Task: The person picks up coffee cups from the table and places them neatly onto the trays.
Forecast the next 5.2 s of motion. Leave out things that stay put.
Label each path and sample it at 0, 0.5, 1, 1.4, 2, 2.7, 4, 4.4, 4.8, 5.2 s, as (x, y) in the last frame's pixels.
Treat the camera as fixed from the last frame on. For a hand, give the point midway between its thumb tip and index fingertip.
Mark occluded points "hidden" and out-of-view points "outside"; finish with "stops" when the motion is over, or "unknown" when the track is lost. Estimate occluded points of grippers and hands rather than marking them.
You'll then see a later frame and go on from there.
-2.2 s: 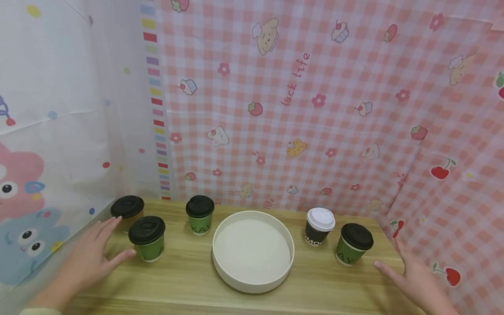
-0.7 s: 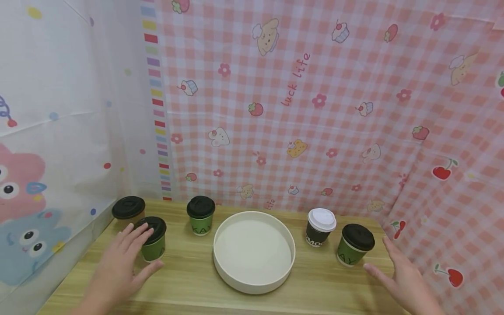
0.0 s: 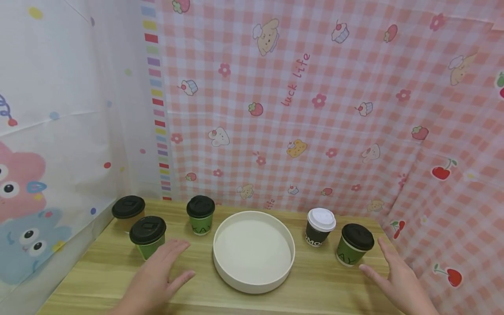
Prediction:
left hand: (194, 253) (217, 264) (231, 273) (232, 278) (232, 281) stops
right hand: (363, 246) (362, 246) (360, 242) (357, 235) (352, 225) (348, 226) (342, 229) stops

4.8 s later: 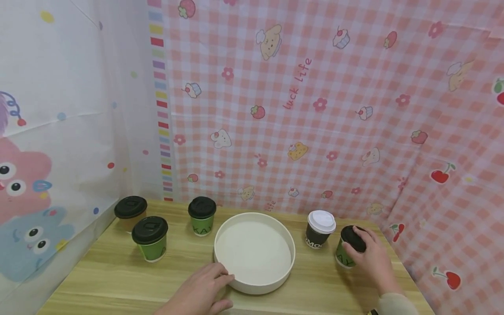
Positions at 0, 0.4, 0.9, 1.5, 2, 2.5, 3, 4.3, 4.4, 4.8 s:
green paper coffee cup with black lid: (351, 246) (351, 244) (354, 242) (356, 239) (358, 235) (359, 227) (354, 220) (319, 227) (316, 228) (304, 236)
right hand: (342, 231) (342, 231) (346, 229) (346, 228) (350, 224) (351, 217) (345, 213) (311, 222) (308, 224) (296, 232)

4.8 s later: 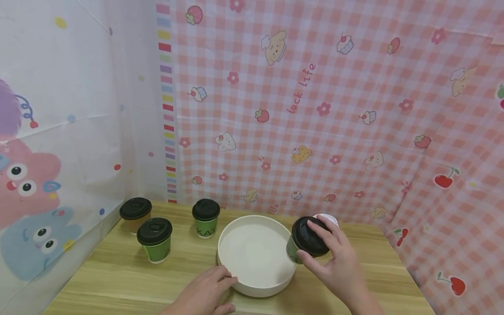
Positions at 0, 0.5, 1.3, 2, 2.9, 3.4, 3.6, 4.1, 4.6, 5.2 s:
green paper coffee cup with black lid: (308, 239) (293, 249) (280, 256) stops
right hand: (300, 235) (285, 244) (271, 249) (272, 249) unknown

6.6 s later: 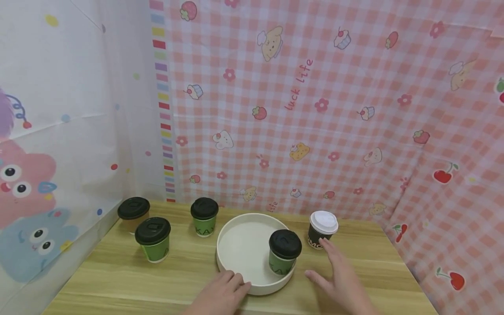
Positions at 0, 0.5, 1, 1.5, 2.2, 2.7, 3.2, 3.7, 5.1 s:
green paper coffee cup with black lid: (284, 251) (286, 245) (287, 241) (283, 238) stops
left hand: (250, 294) (261, 298) (267, 302) (262, 300) (237, 287) stops
right hand: (309, 250) (326, 231) (326, 222) (317, 214) (314, 214) (312, 216) (312, 218) (313, 218) (324, 216)

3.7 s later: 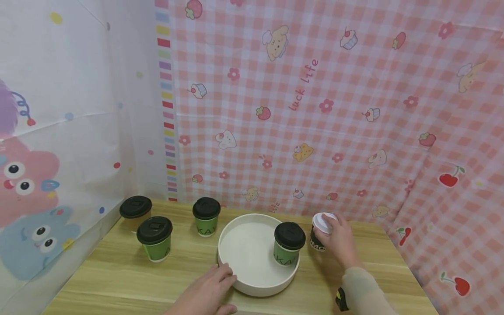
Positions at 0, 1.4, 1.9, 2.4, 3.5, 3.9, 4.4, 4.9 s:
black paper coffee cup with white lid: (324, 231) (334, 229) (342, 228) (348, 230) (331, 238) (321, 242) (304, 247) (287, 252)
right hand: (315, 220) (327, 218) (333, 217) (338, 219) (322, 231) (312, 234) (297, 240) (278, 245)

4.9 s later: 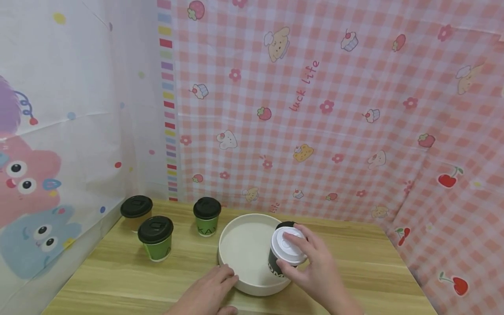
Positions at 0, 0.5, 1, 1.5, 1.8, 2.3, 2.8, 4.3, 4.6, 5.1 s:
black paper coffee cup with white lid: (287, 251) (277, 254) (272, 257) (269, 260) (269, 261) stops
right hand: (279, 245) (270, 247) (264, 251) (260, 253) stops

